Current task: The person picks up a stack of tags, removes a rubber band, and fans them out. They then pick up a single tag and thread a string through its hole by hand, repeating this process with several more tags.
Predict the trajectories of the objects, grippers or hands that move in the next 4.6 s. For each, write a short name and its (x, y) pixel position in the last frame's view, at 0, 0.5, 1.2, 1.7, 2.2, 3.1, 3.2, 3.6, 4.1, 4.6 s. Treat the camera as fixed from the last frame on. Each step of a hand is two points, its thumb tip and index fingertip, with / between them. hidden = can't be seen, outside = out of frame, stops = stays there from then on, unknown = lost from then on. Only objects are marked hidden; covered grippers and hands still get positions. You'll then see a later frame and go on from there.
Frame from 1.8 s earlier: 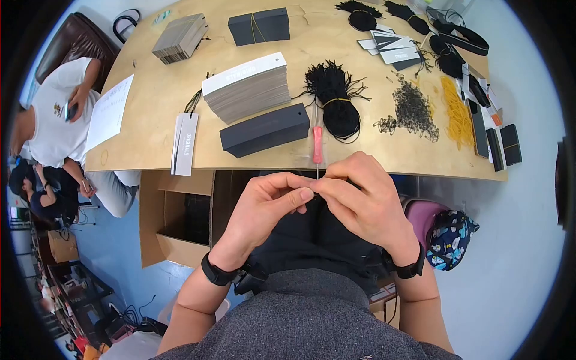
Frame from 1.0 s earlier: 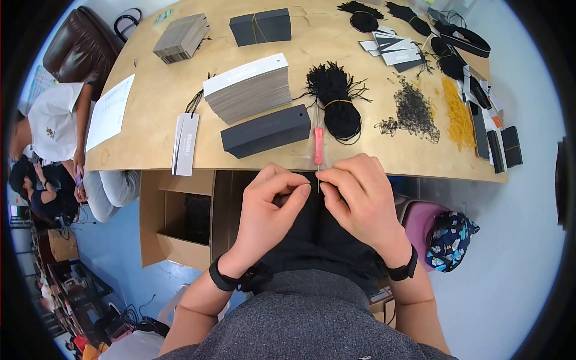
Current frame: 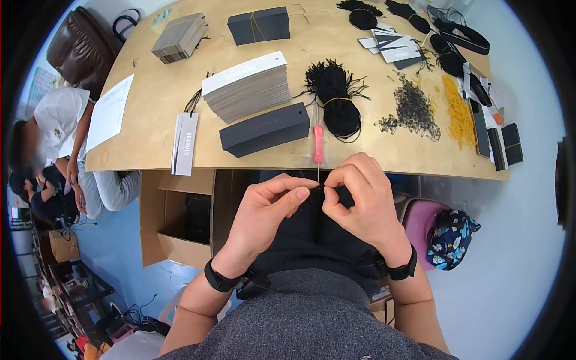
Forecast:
light grey paper tag: (243, 70) (243, 70) (243, 70) (247, 65) (265, 121) (300, 195) (300, 194) (301, 184) (297, 211) (288, 217)
black string loop: (320, 186) (340, 190) (325, 198) (328, 208) (329, 208) (332, 205) (329, 205) (322, 194) (320, 212) (315, 213)
left hand: (306, 192)/(315, 184) (292, 200)/(300, 188) (282, 143)/(291, 116) (260, 77)/(254, 56) (278, 124)/(273, 105) (304, 208)/(307, 182) (306, 205)/(307, 180) (311, 191)/(310, 177) (304, 212)/(309, 203) (295, 223)/(309, 211)
right hand: (332, 190)/(338, 185) (364, 190)/(372, 186) (330, 203)/(332, 205) (334, 217)/(338, 217) (334, 219)/(337, 218) (341, 215)/(343, 215) (339, 215)/(341, 215) (330, 199)/(329, 203) (325, 213)/(320, 216) (328, 205)/(322, 189)

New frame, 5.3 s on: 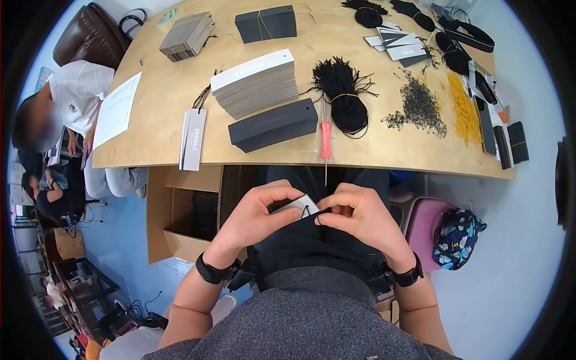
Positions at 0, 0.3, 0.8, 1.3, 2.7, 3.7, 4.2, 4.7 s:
light grey paper tag: (292, 208) (290, 206) (286, 212) (279, 234) (187, 140) stops
black string loop: (311, 212) (307, 214) (345, 197) (341, 217) (200, 96) stops
black string loop: hidden hidden hidden hidden (353, 135) (300, 171) (308, 191) (325, 197)
left hand: (300, 215)/(306, 204) (301, 213)/(307, 201) (297, 218)/(306, 193) (284, 239)/(300, 215) (307, 191)/(322, 180) (291, 170)/(301, 184) (295, 176)/(311, 172) (319, 204)/(323, 206)
right hand: (320, 219)/(319, 210) (309, 229)/(309, 215) (374, 184)/(363, 191) (380, 185)/(369, 193) (357, 150)/(361, 145) (342, 188)/(329, 179) (333, 215)/(337, 208) (330, 200)/(336, 186)

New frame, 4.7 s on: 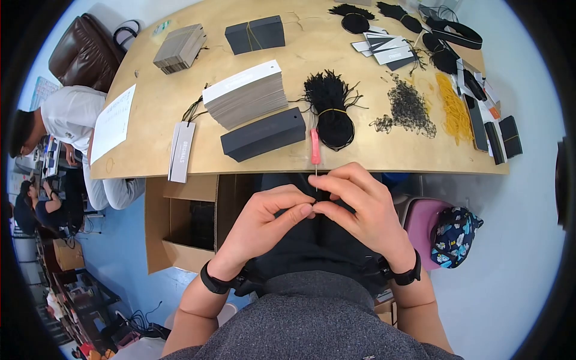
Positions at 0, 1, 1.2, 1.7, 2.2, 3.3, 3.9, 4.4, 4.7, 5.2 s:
black string loop: (314, 202) (318, 193) (321, 190) (319, 193) (320, 194) (311, 201) (308, 209) (304, 192) stops
small black safety pin: hidden hidden (353, 170) (323, 193) (321, 195) hidden hidden hidden hidden hidden
left hand: (309, 209)/(313, 211) (313, 196)/(315, 195) (314, 190)/(318, 189) (312, 194)/(316, 191) (314, 196)/(318, 193) (304, 205)/(307, 198) (302, 209)/(305, 208) (298, 199)/(298, 193) (296, 195)/(300, 193) (300, 199)/(303, 191)
right hand: (319, 205)/(324, 191) (394, 140)/(399, 141) (360, 168)/(354, 177) (328, 181)/(324, 198) (332, 194)/(332, 182) (316, 208)/(322, 199) (316, 210)/(309, 200) (314, 199)/(311, 188) (313, 202)/(314, 191) (313, 197)/(317, 191)

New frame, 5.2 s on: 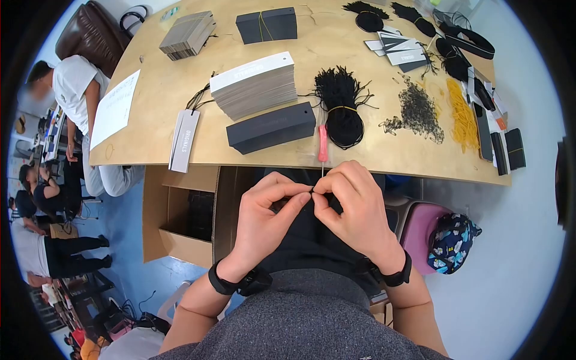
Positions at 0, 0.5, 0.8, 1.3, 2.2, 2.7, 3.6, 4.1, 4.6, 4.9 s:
light grey paper tag: (251, 70) (251, 70) (251, 70) (251, 70) (268, 112) (269, 115) (305, 185) (307, 185) (308, 187) (298, 207)
black string loop: (311, 191) (326, 192) (333, 198) (312, 202) (325, 210) (324, 215) (325, 192) (333, 193) (327, 195) (318, 210)
left hand: (306, 196)/(309, 189) (304, 197)/(317, 187) (300, 205)/(309, 190) (302, 206)/(313, 186) (282, 114)/(279, 94) (280, 121)/(281, 100) (310, 193)/(313, 179) (313, 191)/(317, 179) (311, 192)/(316, 181) (305, 215)/(315, 203)
right hand: (319, 196)/(325, 190) (333, 198)/(340, 190) (351, 199)/(356, 193) (315, 213)/(309, 190) (329, 218)/(331, 216) (327, 224)/(329, 221) (330, 200)/(335, 201) (340, 199)/(345, 199) (330, 202)/(335, 202) (327, 213)/(325, 212)

